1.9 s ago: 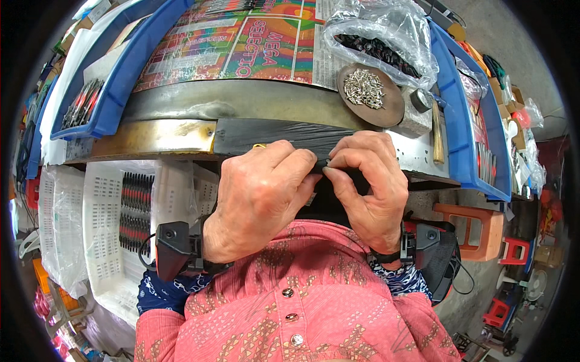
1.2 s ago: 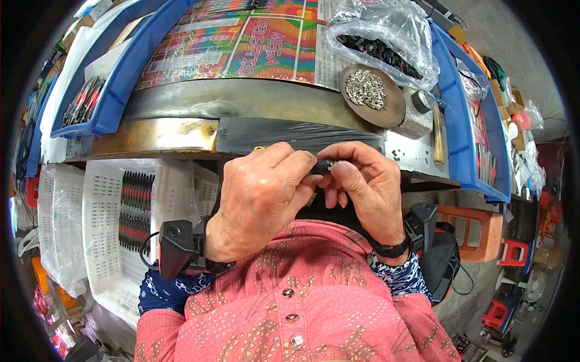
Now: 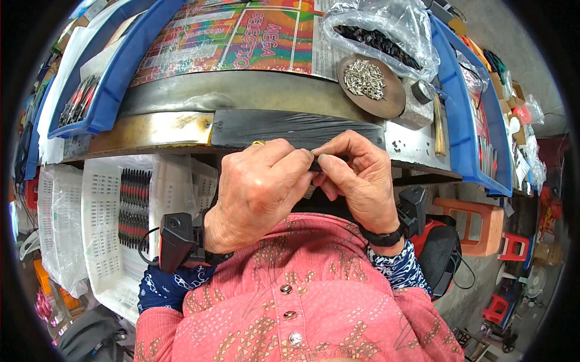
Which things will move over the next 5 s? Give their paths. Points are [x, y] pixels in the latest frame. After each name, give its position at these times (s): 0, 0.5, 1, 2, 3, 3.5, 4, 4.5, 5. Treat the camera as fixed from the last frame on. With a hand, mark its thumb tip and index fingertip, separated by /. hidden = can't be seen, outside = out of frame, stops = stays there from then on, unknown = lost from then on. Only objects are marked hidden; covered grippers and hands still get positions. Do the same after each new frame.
black and red drawing compass: [314, 164] [313, 161] [318, 162] [244, 82] [225, 11] [229, 10] [229, 9] stops
left hand: [299, 172]/[305, 159] [300, 169]/[304, 158] [307, 168]/[304, 165] [248, 91]/[247, 70] [219, 14]/[224, 6] [224, 12]/[230, 6] [227, 6]/[233, 2] [177, 34]/[179, 33] [85, 95]/[82, 95]
right hand: [322, 151]/[320, 154] [328, 149]/[319, 154] [323, 147]/[320, 155] [354, 147]/[352, 130] [375, 141]/[374, 139] [370, 147]/[372, 141] [373, 145]/[374, 140] [383, 139]/[381, 138] [384, 132]/[382, 133]

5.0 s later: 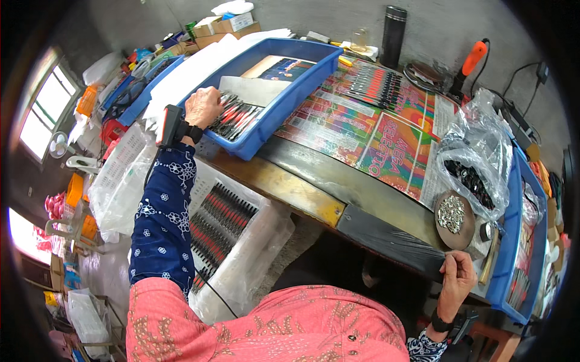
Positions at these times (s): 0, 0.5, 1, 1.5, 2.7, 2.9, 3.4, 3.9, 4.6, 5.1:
black and red compass leg: hidden hidden hidden hidden [342, 158] [347, 167] [380, 209] [397, 240] [422, 283] [421, 280]
black and red compass leg: hidden hidden hidden [513, 262] [511, 273] [498, 275] [447, 279] [437, 281] [423, 285] [422, 283]
left hand: [220, 104]/[217, 102] [203, 96]/[201, 95] [205, 83]/[206, 77] [263, 89]/[264, 85] [344, 151]/[348, 148] [354, 160]/[359, 155] [383, 204]/[386, 201] [401, 237]/[403, 228] [424, 280]/[426, 277] [424, 279]/[425, 275]
right hand: [449, 256]/[447, 257] [466, 266]/[467, 264] [523, 270]/[524, 266] [511, 270]/[515, 260] [512, 268]/[517, 264] [491, 267]/[496, 262] [443, 282]/[449, 279] [429, 292]/[435, 279] [411, 291]/[430, 261] [409, 290]/[430, 258]

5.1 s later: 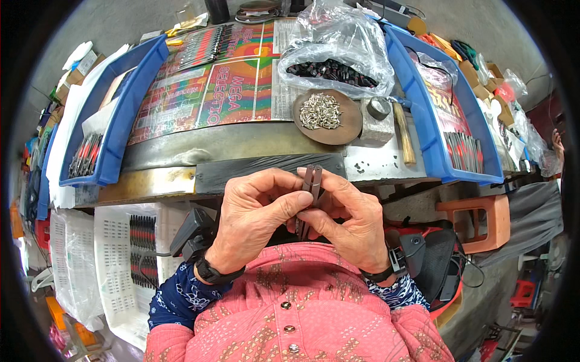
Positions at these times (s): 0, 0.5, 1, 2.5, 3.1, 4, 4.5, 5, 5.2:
black and red compass leg: [304, 197] [305, 198] [305, 198] [293, 91] [283, 204] [274, 163] [259, 164] stops
black and red compass leg: [313, 199] [314, 200] [313, 198] [303, 92] [287, 206] [276, 165] [261, 166] stops
left hand: [305, 194]/[308, 189] [304, 195]/[309, 191] [305, 195]/[308, 190] [299, 75]/[302, 75] [296, 189]/[299, 189] [288, 167]/[284, 151] [272, 168]/[268, 154] stops
right hand: [301, 214]/[303, 169] [302, 214]/[304, 170] [302, 213]/[303, 171] [288, 100]/[284, 76] [305, 169]/[299, 159] [297, 150]/[295, 139] [372, 85]/[381, 84] [374, 76]/[379, 75] [375, 70]/[374, 69]

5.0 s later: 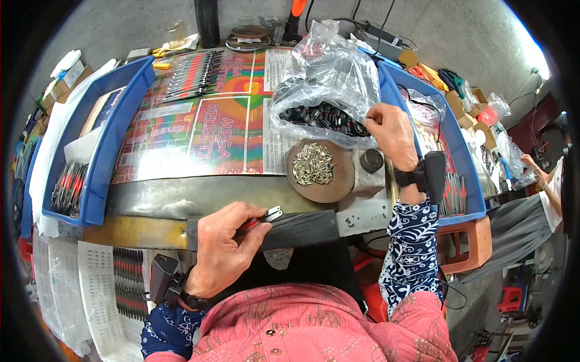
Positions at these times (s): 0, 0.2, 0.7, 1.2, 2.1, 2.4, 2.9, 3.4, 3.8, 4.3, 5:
black and red compass leg: [252, 223] [253, 228] [269, 251] [274, 263] [275, 280] [274, 281] [268, 285] [273, 287] [269, 281] [255, 262] [250, 255]
black and red compass leg: [254, 225] [254, 231] [271, 255] [275, 266] [276, 281] [275, 283] [270, 286] [274, 288] [271, 282] [257, 265] [252, 257]
black plastic compass head: [365, 122] [363, 121] [326, 227] [313, 247] [297, 273] [294, 276] [290, 278] [288, 282] [290, 274] [280, 253] [273, 246]
left hand: [266, 227]/[261, 213] [268, 230]/[264, 216] [282, 257]/[280, 242] [286, 268]/[283, 256] [282, 284]/[282, 273] [281, 286]/[281, 276] [278, 286]/[278, 276] [280, 290]/[277, 281] [282, 281]/[280, 270] [270, 263]/[266, 251] [263, 256]/[260, 243]
right hand: [367, 120]/[371, 118] [372, 121]/[371, 119] [341, 225]/[338, 214] [328, 243]/[325, 235] [300, 277]/[295, 263] [297, 278]/[294, 265] [296, 280]/[290, 272] [293, 283]/[288, 275] [294, 277]/[291, 265] [327, 202]/[331, 186] [326, 199]/[329, 183]

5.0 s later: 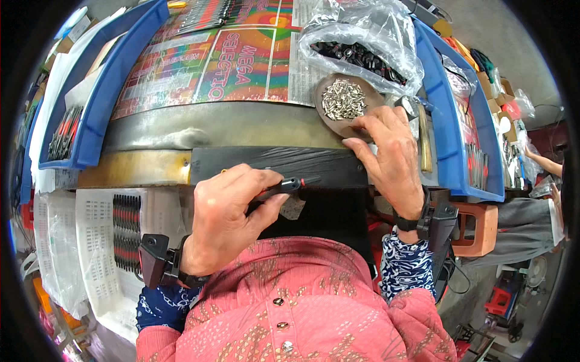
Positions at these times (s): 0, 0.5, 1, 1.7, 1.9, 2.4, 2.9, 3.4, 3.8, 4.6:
black and red compass leg: [263, 194] [267, 205] hidden hidden hidden hidden hidden hidden hidden [269, 180]
black and red compass leg: [265, 196] [269, 207] hidden hidden hidden hidden hidden hidden hidden [271, 182]
black plastic compass head: [291, 185] [297, 194] [299, 207] [302, 211] [302, 211] [299, 210] [301, 204] [305, 202] [316, 191] [293, 170]
small silver screw: hidden [336, 166] [298, 203] [308, 206] [306, 207] [302, 208] hidden hidden hidden hidden
left hand: [277, 197]/[276, 179] [282, 209]/[280, 192] [292, 220]/[291, 207] [291, 224]/[290, 209] [291, 224]/[290, 209] [289, 219]/[289, 204] [284, 212]/[289, 199] [291, 211]/[295, 195] [302, 201]/[307, 186] [280, 184]/[279, 169]
right hand: [354, 141]/[359, 124] [341, 171]/[349, 163] [308, 205]/[311, 195] [314, 209]/[320, 199] [315, 209]/[318, 199] [312, 207]/[313, 199] [308, 200]/[299, 199] [311, 194]/[304, 194] [320, 183]/[314, 182] [338, 139]/[342, 119]

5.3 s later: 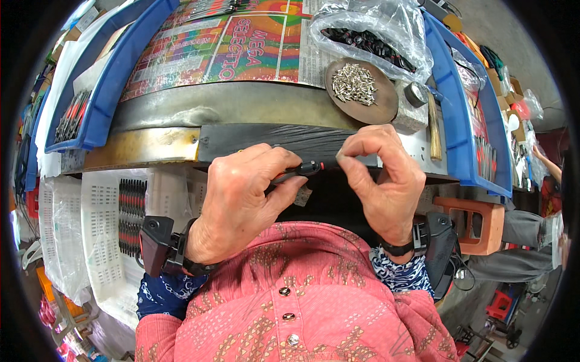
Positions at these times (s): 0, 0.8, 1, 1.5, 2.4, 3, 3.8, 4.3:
black plastic compass head: [311, 168] [314, 178] [313, 176] [315, 176] [308, 177] [311, 179] [310, 183] [315, 175]
small silver screw: [338, 157] [323, 174] [321, 173] [322, 173] hidden hidden hidden [321, 173]
left hand: [296, 181]/[292, 166] [303, 191]/[300, 178] [302, 188]/[299, 176] [296, 189]/[299, 170] [291, 187]/[297, 171] [301, 187]/[301, 176] [296, 190]/[302, 176] [298, 184]/[300, 173]
right hand: [344, 158]/[350, 152] [329, 178]/[336, 173] [325, 178]/[332, 173] [324, 180]/[322, 159] [319, 168]/[309, 168] [318, 169]/[313, 171] [318, 172]/[311, 171] [326, 163]/[312, 166]

